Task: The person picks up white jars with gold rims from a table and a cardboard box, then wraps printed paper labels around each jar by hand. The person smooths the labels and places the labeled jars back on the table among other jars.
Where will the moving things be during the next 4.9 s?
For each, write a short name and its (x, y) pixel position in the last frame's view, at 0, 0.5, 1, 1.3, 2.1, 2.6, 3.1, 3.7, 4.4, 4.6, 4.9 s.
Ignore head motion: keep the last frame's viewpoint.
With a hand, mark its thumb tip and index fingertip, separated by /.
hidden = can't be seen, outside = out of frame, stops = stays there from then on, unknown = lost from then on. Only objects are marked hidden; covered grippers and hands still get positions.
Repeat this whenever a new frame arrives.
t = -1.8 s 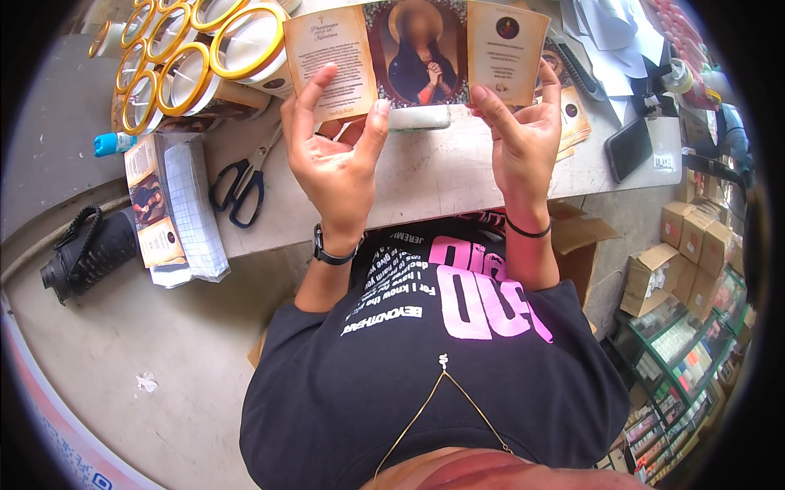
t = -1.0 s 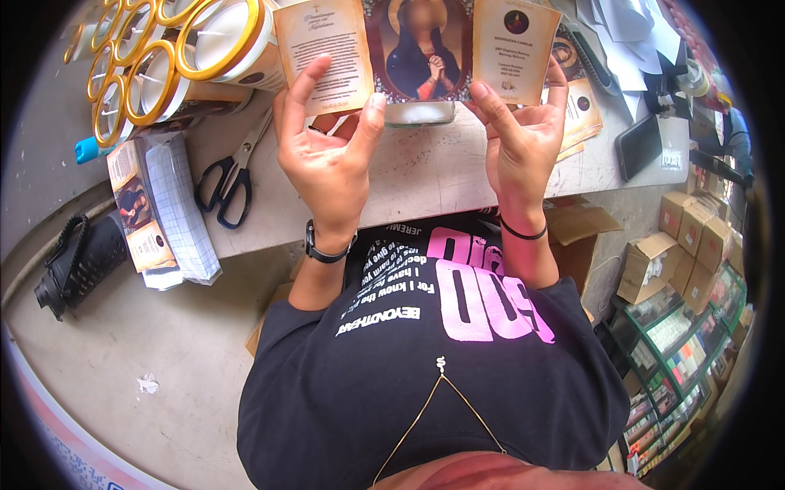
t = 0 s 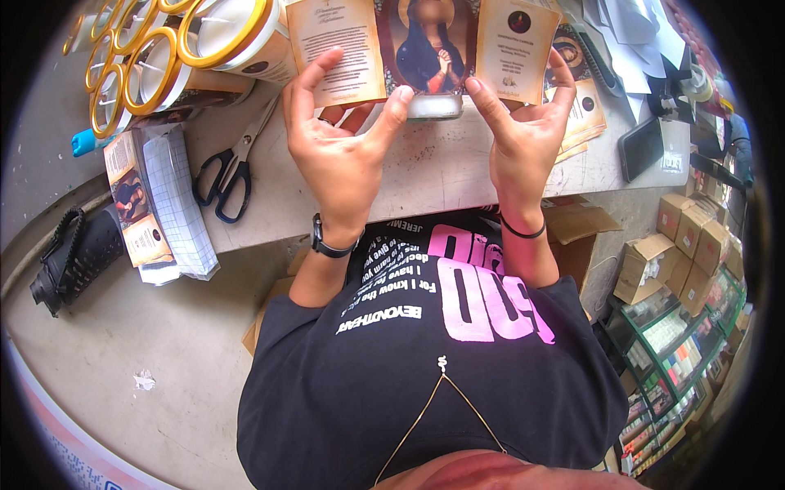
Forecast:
white jar with gold rim: (429, 64) (429, 64) (419, 46) (428, 40) (463, 65) (464, 60) (469, 84) (470, 105) (457, 121) (458, 124) (486, 123)
printed paper label with religious picture: (427, 44) (424, 41) (419, 40) (434, 44) (464, 70) (477, 69) (475, 90) (484, 110) (470, 127) (480, 122) (500, 127)
left hand: (408, 95)/(347, 53) (411, 93)/(351, 53) (407, 92)/(351, 54) (408, 93)/(349, 52) (447, 136)/(348, 72) (454, 98)/(378, 32) (421, 89)/(377, 39) (418, 96)/(385, 55) (411, 104)/(371, 62) (405, 113)/(358, 67) (412, 124)/(371, 68)
right hand: (470, 85)/(542, 49) (459, 79)/(460, 28) (431, 24)/outside (408, 11)/outside (476, 17)/(487, 0) (533, 31)/(547, 34) (507, 95)/(547, 4) (454, 116)/(515, 45) (450, 158)/(525, 45) (436, 139)/(551, 31) (471, 154)/(582, 67)

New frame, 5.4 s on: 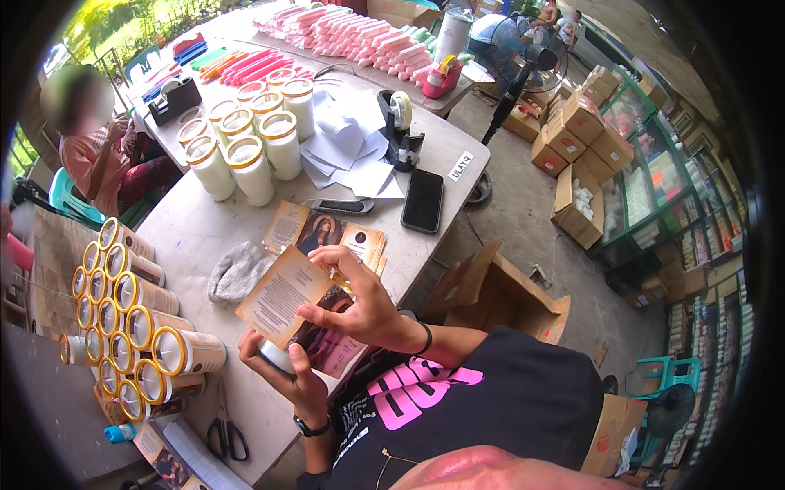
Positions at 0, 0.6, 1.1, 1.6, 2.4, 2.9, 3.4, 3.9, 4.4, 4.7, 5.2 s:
white jar with gold rim: (307, 318) (296, 316) (299, 317) (300, 316) (291, 322) (290, 328) (291, 326) (289, 333) (285, 330) (281, 329) (277, 331)
printed paper label with religious picture: (316, 311) (306, 313) (306, 312) (304, 316) (300, 324) (299, 325) (300, 323) (298, 336) stops
left hand: (291, 346)/(258, 330) (262, 338)/(252, 321) (278, 346)/(252, 331) (277, 339)/(251, 321) (266, 333)/(246, 315) (278, 342)/(239, 329) (301, 337)/(237, 326) (264, 336)/(234, 327) (256, 336)/(241, 323) (271, 347)/(236, 341) (259, 354)/(233, 342)
right hand: (303, 314)/(317, 262) (292, 326)/(311, 261) (290, 339)/(319, 235) (301, 300)/(320, 237) (301, 331)/(309, 269) (301, 340)/(305, 267) (296, 320)/(305, 261) (301, 341)/(322, 270) (294, 354)/(304, 252) (285, 351)/(290, 246) (280, 311)/(288, 258)

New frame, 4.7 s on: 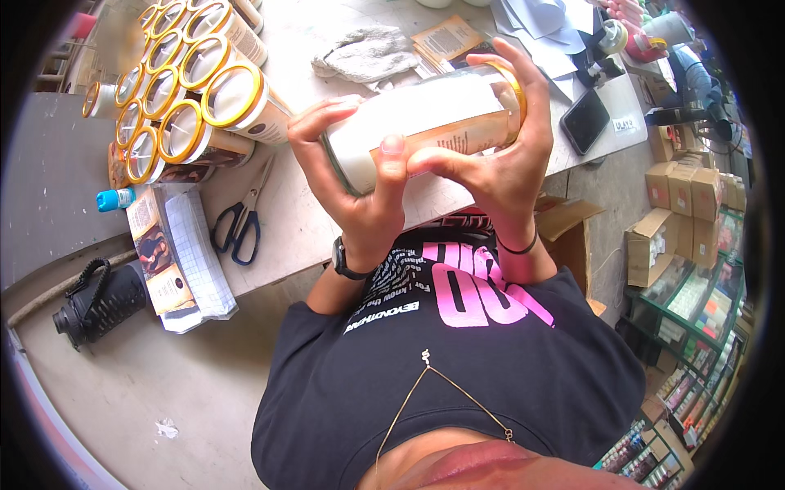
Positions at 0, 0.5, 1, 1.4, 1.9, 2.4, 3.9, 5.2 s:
white jar with gold rim: (423, 126) (420, 126) (450, 112) (477, 108) (484, 109) (496, 156) (371, 113) (463, 122)
printed paper label with religious picture: (439, 145) (436, 147) (458, 140) (485, 133) (485, 135) (481, 176) (410, 60) (534, 122)
left hand: (392, 141)/(346, 110) (372, 142)/(341, 109) (363, 125)/(355, 97) (476, 124)/(408, 76) (400, 104)/(396, 80) (501, 216)/(469, 107) (360, 138)/(340, 103) (326, 178)/(350, 70)
right hand: (408, 157)/(497, 46) (447, 103)/(486, 57) (499, 116)/(510, 64) (494, 106)/(525, 64) (536, 100)/(531, 75) (498, 137)/(510, 104) (468, 176)/(430, 104) (525, 136)/(484, 93)

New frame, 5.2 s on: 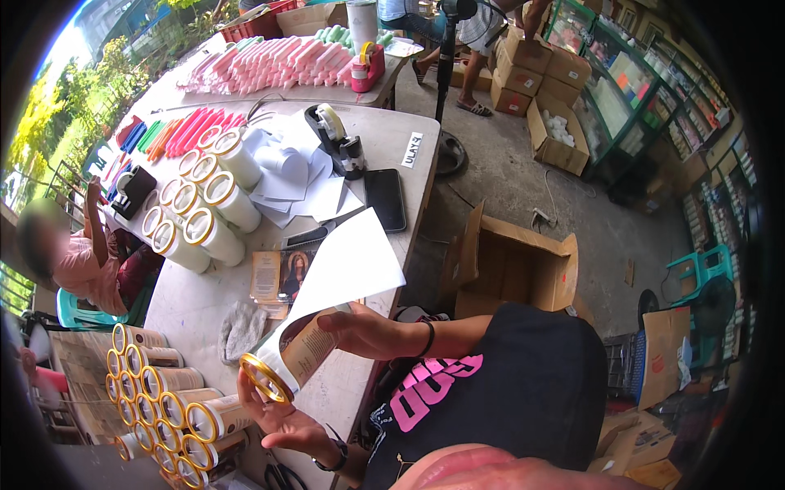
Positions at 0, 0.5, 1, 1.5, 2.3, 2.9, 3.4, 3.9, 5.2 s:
printed paper label with religious picture: (326, 298) (318, 366) (318, 381) (325, 381) (312, 379) (300, 349) (298, 357) (332, 374) (274, 368)
left hand: (260, 443)/(233, 373) (295, 368)/(250, 358) (291, 367)/(267, 357) (289, 368)/(263, 361) (284, 372)/(265, 367) (299, 367)/(264, 366) (306, 369)/(263, 369) (298, 375)/(265, 371) (281, 382)/(275, 365)
right hand: (323, 322)/(292, 315) (314, 348)/(299, 303) (317, 356)/(302, 307) (313, 358)/(300, 311) (316, 362)/(299, 315) (308, 363)/(297, 310) (310, 368)/(297, 313) (315, 362)/(296, 311) (322, 379)/(276, 320)

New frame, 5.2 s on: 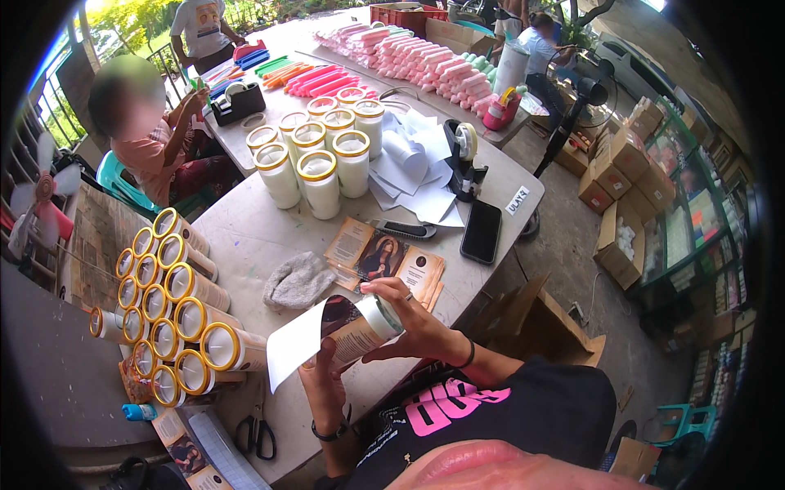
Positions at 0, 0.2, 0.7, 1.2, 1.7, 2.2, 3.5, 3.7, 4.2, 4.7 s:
white jar with gold rim: (356, 333) (359, 335) (363, 325) (355, 323) (349, 333) (349, 327) (352, 348) (347, 350) (345, 363) (344, 380)
printed paper label with religious picture: (325, 328) (319, 305) (355, 336) (338, 306) (345, 329) (346, 324) (335, 336) (325, 336) (327, 352) (334, 368)
left hand: (323, 344)/(318, 326) (322, 339)/(335, 324) (315, 335)/(356, 323) (365, 352)/(301, 321) (359, 347)/(289, 317) (319, 354)/(290, 316) (355, 380)/(283, 347) (360, 383)/(278, 360) (376, 392)/(287, 378) (339, 397)/(308, 401)
right hand: (368, 360)/(366, 285) (370, 364)/(373, 292) (363, 362)/(370, 290) (373, 341)/(387, 266) (365, 349)/(375, 285) (377, 329)/(376, 281) (375, 351)/(365, 286) (372, 340)/(356, 291) (368, 343)/(350, 310) (358, 353)/(336, 330)

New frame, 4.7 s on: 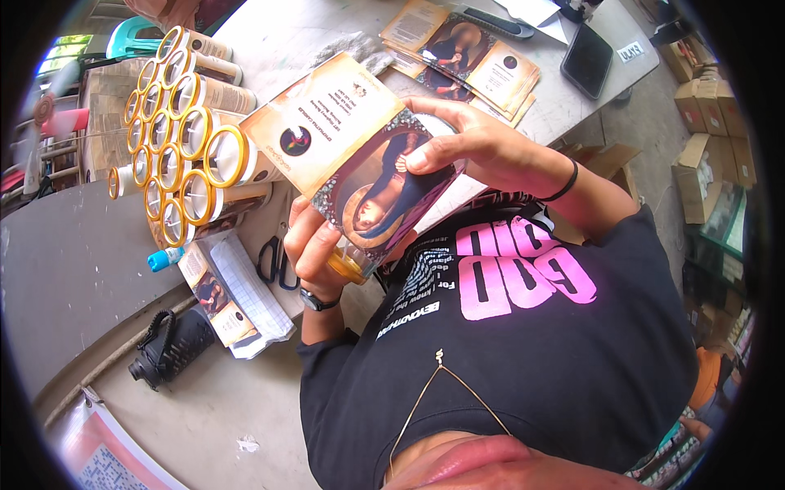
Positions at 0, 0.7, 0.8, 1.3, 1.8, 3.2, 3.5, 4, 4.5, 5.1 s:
white jar with gold rim: (386, 196) (361, 138) (359, 139) (369, 159) (363, 168) (376, 162) (375, 152) (366, 148) (363, 164) (356, 165)
printed paper label with religious picture: (374, 178) (347, 134) (342, 136) (348, 159) (346, 166) (364, 151) (364, 145) (363, 163) (365, 182) (360, 178)
left hand: (378, 219)/(330, 227) (361, 159)/(289, 121) (352, 153)/(292, 123) (375, 186)/(277, 159) (378, 199)/(267, 169) (397, 194)/(305, 175) (389, 178)/(292, 150) (370, 175)/(308, 126) (403, 198)/(285, 173) (398, 200)/(282, 172)
right hand: (413, 158)/(384, 125) (381, 154)/(390, 82) (387, 160)/(392, 78) (400, 151)/(402, 74) (386, 152)/(402, 84) (381, 134)/(391, 81) (391, 124)/(411, 77) (387, 173)/(413, 53) (383, 176)/(387, 78) (413, 167)/(386, 67)

